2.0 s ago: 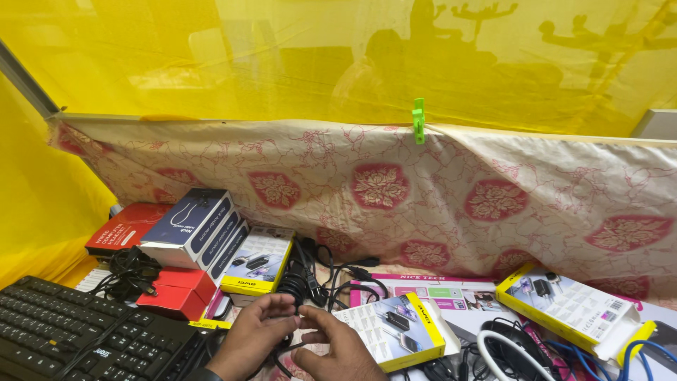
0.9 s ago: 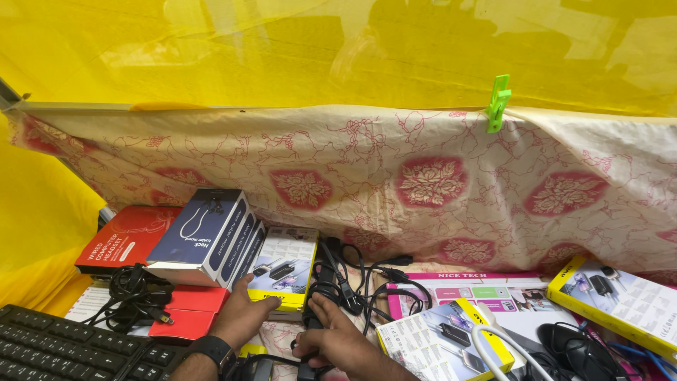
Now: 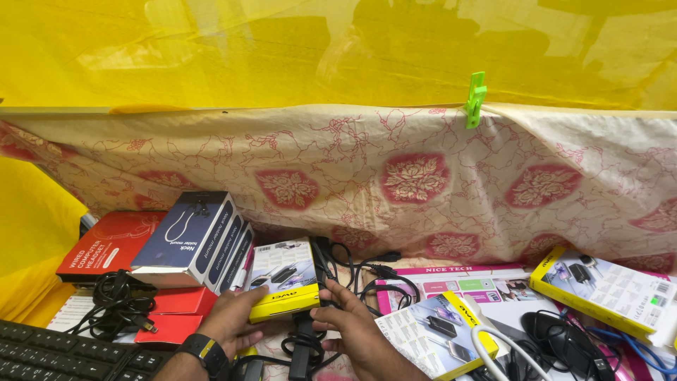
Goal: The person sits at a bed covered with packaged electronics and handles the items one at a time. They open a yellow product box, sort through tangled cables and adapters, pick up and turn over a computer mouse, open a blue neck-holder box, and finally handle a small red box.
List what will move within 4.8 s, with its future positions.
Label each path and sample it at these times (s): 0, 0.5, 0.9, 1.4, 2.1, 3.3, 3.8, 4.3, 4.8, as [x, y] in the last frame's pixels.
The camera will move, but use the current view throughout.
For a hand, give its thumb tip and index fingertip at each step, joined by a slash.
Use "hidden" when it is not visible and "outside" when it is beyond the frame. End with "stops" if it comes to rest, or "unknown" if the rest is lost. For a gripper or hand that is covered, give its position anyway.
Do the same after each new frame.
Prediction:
yellow and white product box: [284, 279] [335, 291] [376, 303] [437, 314] [475, 322] [369, 304] [410, 315] [399, 316] [421, 323]
small black adapter with tangled cable: hidden hidden hidden hidden [517, 365] [563, 353] outside [495, 343] [483, 352]
left hand: [263, 290]/[254, 299] [331, 326]/[333, 315] [366, 305]/[368, 293] [416, 307]/[420, 298] [434, 317]/[450, 312] [368, 303]/[362, 297] [428, 307]/[462, 329] [452, 374]/outside outside
right hand: [315, 314]/[326, 285] [360, 310]/[375, 297] [419, 336]/[421, 296] [509, 346]/[500, 325] outside/[524, 350] [547, 369]/[548, 370] outside [504, 343]/[505, 339] [471, 347]/[465, 347]

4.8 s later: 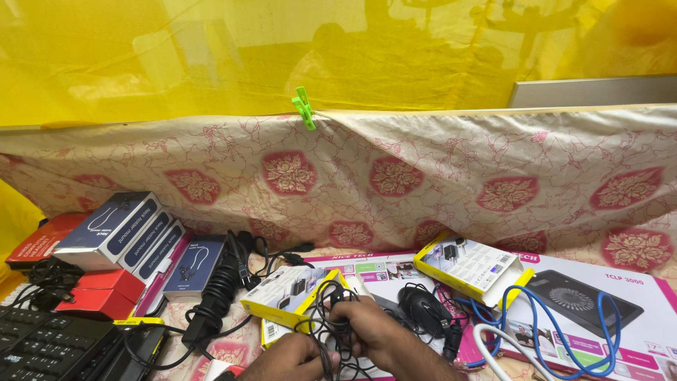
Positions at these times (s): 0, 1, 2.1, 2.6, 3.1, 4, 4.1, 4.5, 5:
yellow and white product box: [291, 293] [316, 257] [298, 260] stops
small black adapter with tangled cable: [338, 315] [376, 291] [394, 280] [411, 275] [408, 263] stops
left hand: [335, 363]/[329, 365] [354, 319]/[344, 269] [372, 339]/[351, 277] [340, 313]/[325, 273] [296, 311]/[303, 298] [227, 302]/[230, 289] [216, 301]/[216, 286] [197, 298]/[188, 287] [195, 292]/[187, 290]
right hand: [330, 312]/[329, 314] [367, 296]/[358, 289] [391, 325]/[402, 250] [404, 293]/[417, 298] [300, 318]/[301, 314] [227, 310]/[232, 318] [220, 318]/[226, 313] [195, 336]/[209, 304] [186, 316]/[216, 289]

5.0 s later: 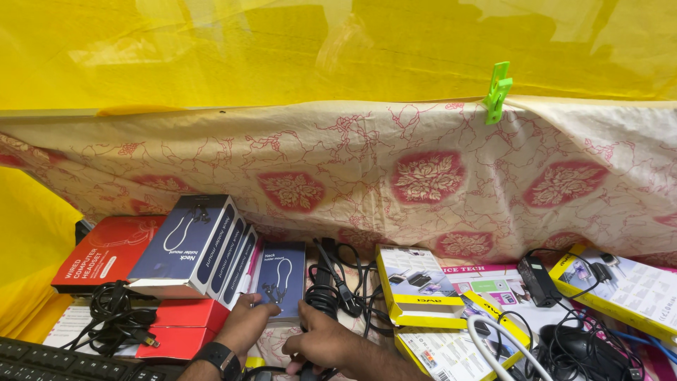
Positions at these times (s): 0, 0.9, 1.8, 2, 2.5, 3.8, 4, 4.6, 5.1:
blue neck-holder box: [279, 282] [287, 285] [300, 275] [339, 295] [434, 323] [528, 339] [526, 334] [538, 338] [549, 345]
left hand: [276, 308]/[258, 301] [283, 298]/[275, 309] [292, 292]/[298, 301] [304, 322]/[310, 305] [356, 302]/[361, 290] [442, 316]/[427, 300] [416, 311]/[411, 301] [449, 315]/[431, 297] [459, 319]/[440, 299]
right hand: [287, 348]/[303, 305] [295, 357]/[305, 320] [344, 330]/[345, 313] [388, 303]/[385, 287] [517, 361]/[488, 331] [626, 366]/[615, 304] outside [609, 379]/[573, 322] [604, 380]/[583, 359]

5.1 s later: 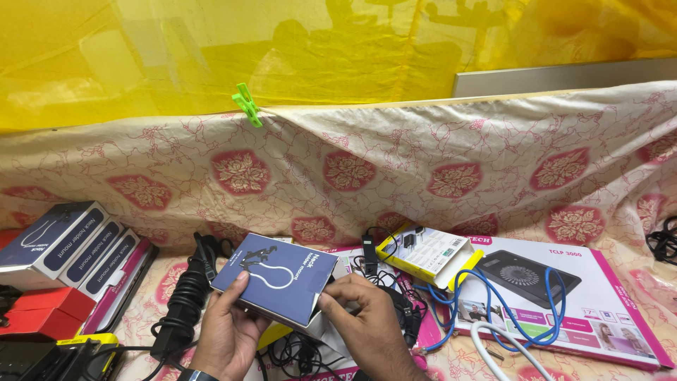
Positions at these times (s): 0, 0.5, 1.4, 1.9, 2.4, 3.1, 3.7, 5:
blue neck-holder box: [276, 280] [276, 282] [277, 284] [251, 276] [262, 280] [276, 285] [253, 275] [281, 246]
black power cord with plug: hidden hidden [333, 307] [349, 287] [334, 356] stops
black power brick with cable: hidden hidden hidden hidden hidden hidden [307, 295] [302, 314]
left hand: [239, 276]/[245, 267] [238, 277]/[241, 267] [244, 282]/[245, 277] [216, 280]/[224, 274] [226, 281]/[238, 274] [243, 282]/[253, 277] [216, 274]/[217, 271] [312, 337]/[302, 282]
right hand: [318, 302]/[317, 293] [310, 320]/[311, 295] [326, 311]/[318, 312] [354, 290]/[354, 270] [309, 306]/[302, 269] [295, 312]/[303, 286] [295, 315]/[299, 280] [319, 304]/[322, 296]

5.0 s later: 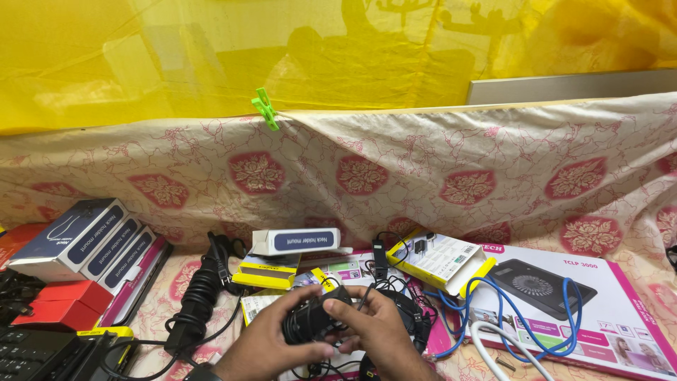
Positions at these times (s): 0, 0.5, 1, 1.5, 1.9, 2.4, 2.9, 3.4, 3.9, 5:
black power brick with cable: [315, 315] [296, 333] [247, 300] [300, 288] [301, 302] [326, 286] [325, 305] [362, 272] [382, 286] [357, 261]
left hand: [325, 338]/[315, 284] [302, 330]/[310, 307] [236, 272]/[254, 269] [299, 301]/[302, 305] [215, 270]/[235, 251] [241, 252]/[273, 247] [312, 323]/[301, 287] [300, 324]/[292, 313] [275, 289]/[280, 278] [308, 338]/[307, 300]
right hand: [332, 306]/[335, 299] [372, 273]/[371, 266] [379, 282]/[378, 282] [309, 309]/[323, 296] [329, 310]/[330, 296] [344, 289]/[353, 284] [349, 302]/[352, 295] [378, 278]/[385, 277] [399, 291]/[392, 294] [299, 306]/[299, 311]

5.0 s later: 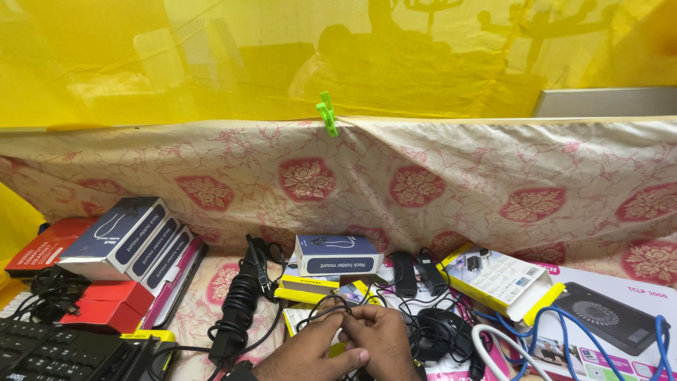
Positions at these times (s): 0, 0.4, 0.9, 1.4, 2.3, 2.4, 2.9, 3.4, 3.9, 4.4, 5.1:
blue neck-holder box: [114, 236] [114, 236] [114, 236] [114, 236] [180, 243] [196, 243] [307, 256] [375, 269] [377, 271] [369, 272] [362, 274]
left hand: [363, 358]/[357, 314] [311, 348]/[318, 308] [224, 284]/[232, 278] [148, 256]/[136, 236] [186, 264]/[157, 236] [206, 266]/[177, 239] [320, 305]/[287, 250] [357, 294]/[360, 284] [354, 287]/[368, 283] [363, 292]/[367, 279] [373, 302]/[358, 280]
right hand: [344, 318]/[343, 323] [356, 284]/[373, 272] [275, 286]/[272, 293] [227, 295]/[226, 306] [240, 299]/[242, 303] [244, 294]/[248, 286] [317, 280]/[347, 272] [395, 293]/[395, 274] [399, 323]/[435, 275] [402, 334]/[420, 280] [392, 337]/[396, 279]

